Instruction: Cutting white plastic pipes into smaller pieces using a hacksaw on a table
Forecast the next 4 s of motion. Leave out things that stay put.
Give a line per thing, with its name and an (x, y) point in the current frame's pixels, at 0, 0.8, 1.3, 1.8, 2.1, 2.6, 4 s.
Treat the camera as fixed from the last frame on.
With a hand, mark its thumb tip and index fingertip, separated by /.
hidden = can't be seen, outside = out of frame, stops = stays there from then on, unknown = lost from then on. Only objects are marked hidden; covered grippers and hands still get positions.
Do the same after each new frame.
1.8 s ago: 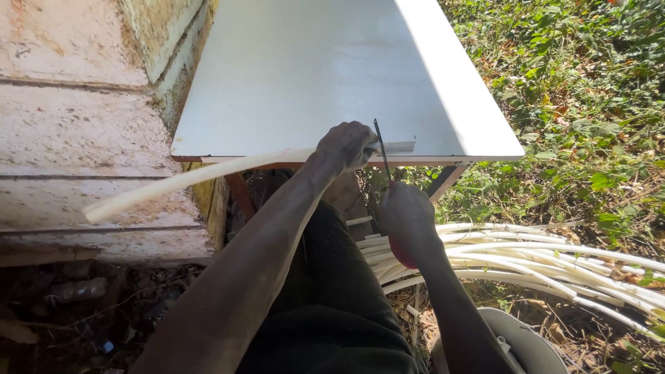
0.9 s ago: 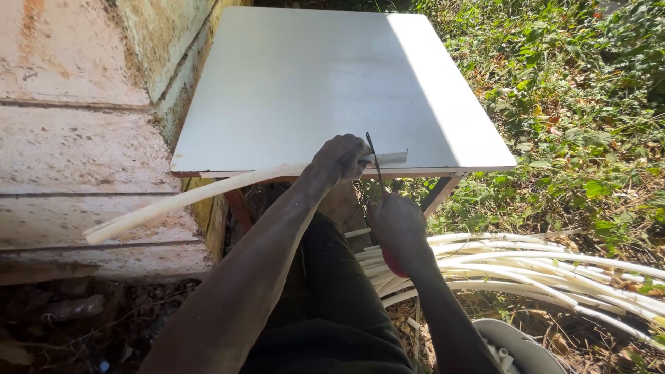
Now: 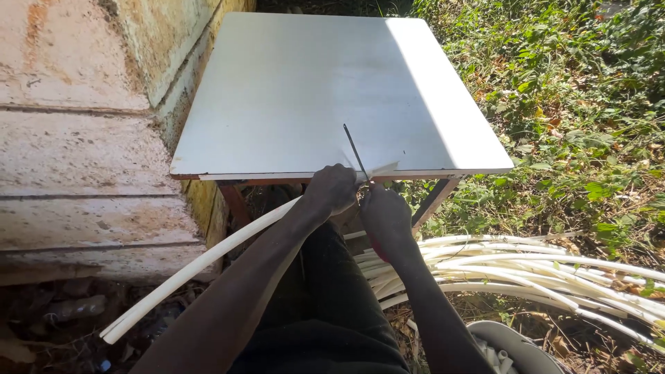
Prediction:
hacksaw with red handle: (368, 182) (369, 188) (388, 182) (396, 178) (396, 178) (391, 191) (408, 233)
long curved white plastic pipe: (244, 234) (218, 209) (239, 174) (254, 176) (253, 207) (243, 217) (325, 187)
left hand: (354, 182)/(346, 188) (349, 173)/(345, 178) (366, 154)/(363, 151) (374, 164)/(371, 165) (382, 169)/(371, 163) (373, 167)/(364, 166) (336, 186)/(324, 198)
right hand: (369, 193)/(370, 207) (369, 197)/(370, 211) (384, 191)/(388, 205) (387, 201)/(391, 214) (390, 208)/(395, 205) (391, 206)/(397, 210) (407, 238)/(399, 253)

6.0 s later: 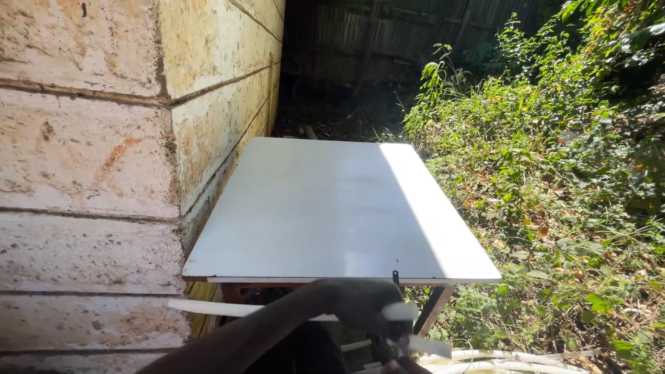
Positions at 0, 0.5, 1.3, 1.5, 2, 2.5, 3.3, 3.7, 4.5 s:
hacksaw with red handle: (399, 338) outside (405, 368) outside outside outside outside outside outside
long curved white plastic pipe: (270, 312) (301, 290) (298, 303) (383, 249) (407, 280) (381, 317) (370, 306) (366, 308) (393, 311)
short white pipe offcut: (429, 346) (401, 343) hidden hidden hidden hidden hidden hidden hidden
left hand: (396, 336)/(398, 341) (384, 336)/(383, 336) (379, 239)/(366, 247) (411, 253)/(372, 262) (414, 253)/(386, 290) (404, 261)/(379, 297) (378, 248)/(360, 278) (372, 250)/(357, 276) (359, 257)/(361, 267)
right hand: (396, 347)/(385, 354) outside outside outside outside outside outside outside outside

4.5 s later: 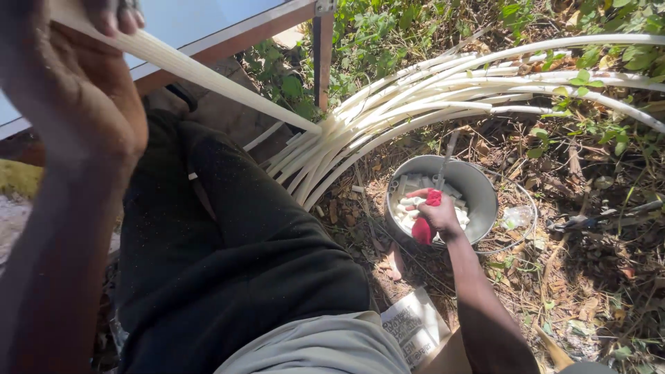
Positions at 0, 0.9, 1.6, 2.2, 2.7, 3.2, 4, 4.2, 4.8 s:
hacksaw with red handle: (435, 193) (220, 124) (208, 67) outside outside (182, 1) (163, 69) (165, 69) (159, 71)
long curved white plastic pipe: (192, 71) (268, 214) (273, 60) outside outside outside (172, 0) (173, 0) outside
short white pipe piece: hidden (191, 162) (117, 80) (87, 44) (80, 49) (87, 48) (92, 47) (93, 52) (82, 55)
left hand: outside/(69, 11) (199, 140)/(215, 130) (80, 69)/(80, 63) (98, 56)/(96, 36) (91, 68)/(80, 46) (99, 72)/(93, 56) (85, 58)/(85, 39) (97, 61)/(92, 40) (101, 69)/(86, 44)
right hand: (418, 209)/(411, 194) (213, 162)/(208, 142) (191, 99)/(197, 85) (190, 25)/(183, 7) (194, 25)/(188, 7) (154, 12)/(190, 33) (150, 71)/(182, 84) (154, 78)/(187, 92) (150, 75)/(186, 93)

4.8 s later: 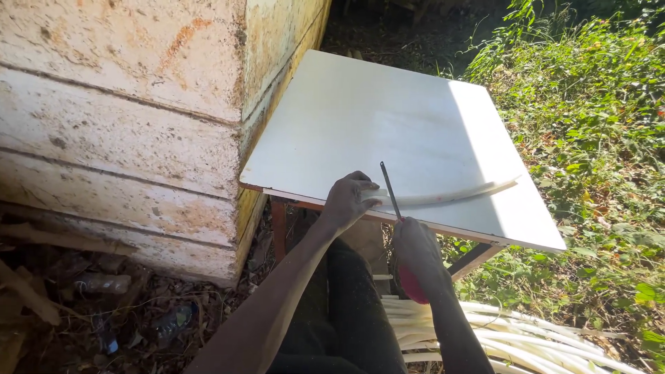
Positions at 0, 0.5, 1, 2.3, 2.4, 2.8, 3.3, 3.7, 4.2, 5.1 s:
hacksaw with red handle: (400, 220) (401, 220) (403, 222) (400, 219) (396, 211) (400, 219) (397, 211) (396, 208) (392, 204) (393, 214)
left hand: (378, 203)/(381, 189) (382, 204)/(385, 200) (382, 206)/(384, 202) (381, 202)/(386, 203) (380, 202)/(385, 202) (381, 202)/(386, 201) (382, 200)/(385, 200) (380, 200)/(383, 198) stops
right hand: (398, 221)/(400, 238) (399, 223)/(401, 238) (394, 224)/(397, 236) (399, 220)/(399, 233) (396, 216)/(396, 230) (401, 225)/(401, 239) (398, 218)/(399, 232) (394, 209)/(395, 226) (394, 205)/(395, 222) (395, 219)/(395, 234)

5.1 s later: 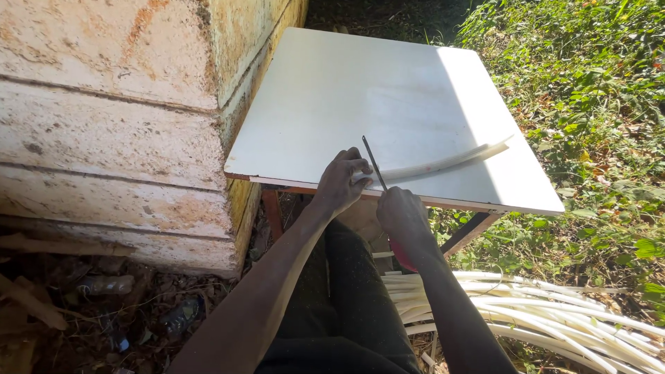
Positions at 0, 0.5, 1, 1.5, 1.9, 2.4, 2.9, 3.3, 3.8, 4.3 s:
hacksaw with red handle: (386, 191) (384, 189) (378, 184) (387, 203) (383, 197) (373, 187) (404, 229) (387, 210) (385, 203) (382, 187)
short white pipe piece: (362, 176) (360, 174) (359, 176) (347, 176) (322, 170) (560, 349) hidden hidden hidden hidden
left hand: (370, 178)/(371, 175) (369, 178)/(370, 174) (368, 180)/(371, 176) (359, 187)/(363, 170) (340, 171)/(342, 163) (557, 293)/(585, 273) (396, 226)/(397, 207) (365, 193)/(365, 181) (365, 181)/(367, 178) (369, 182)/(363, 182)
right hand: (387, 196)/(390, 211) (383, 192)/(387, 206) (375, 197)/(382, 209) (387, 220)/(390, 228) (379, 210)/(380, 220) (406, 236)/(405, 241) (401, 248)/(399, 259) (390, 213)/(391, 234) (387, 213)/(390, 225) (384, 197)/(384, 215)

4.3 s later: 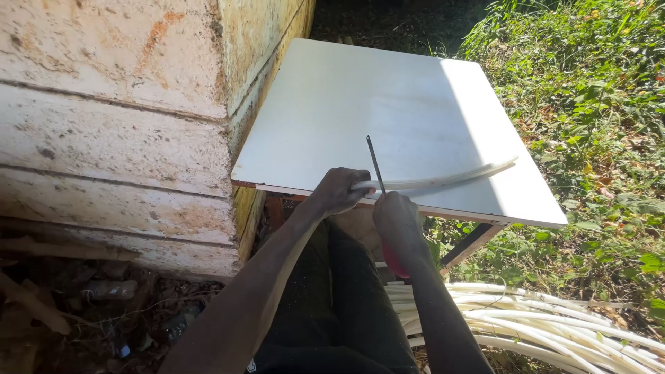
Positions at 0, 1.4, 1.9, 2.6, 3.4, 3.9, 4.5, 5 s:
hacksaw with red handle: (384, 194) (391, 221) (390, 207) (391, 220) (393, 220) (391, 222) (382, 200) (389, 237)
right hand: (386, 205)/(386, 223) (386, 217)/(390, 235) (384, 209)/(387, 228) (387, 224)/(394, 237) (389, 220)/(391, 240) (388, 223)/(392, 238) (375, 213)/(381, 221) (388, 242)/(389, 260)

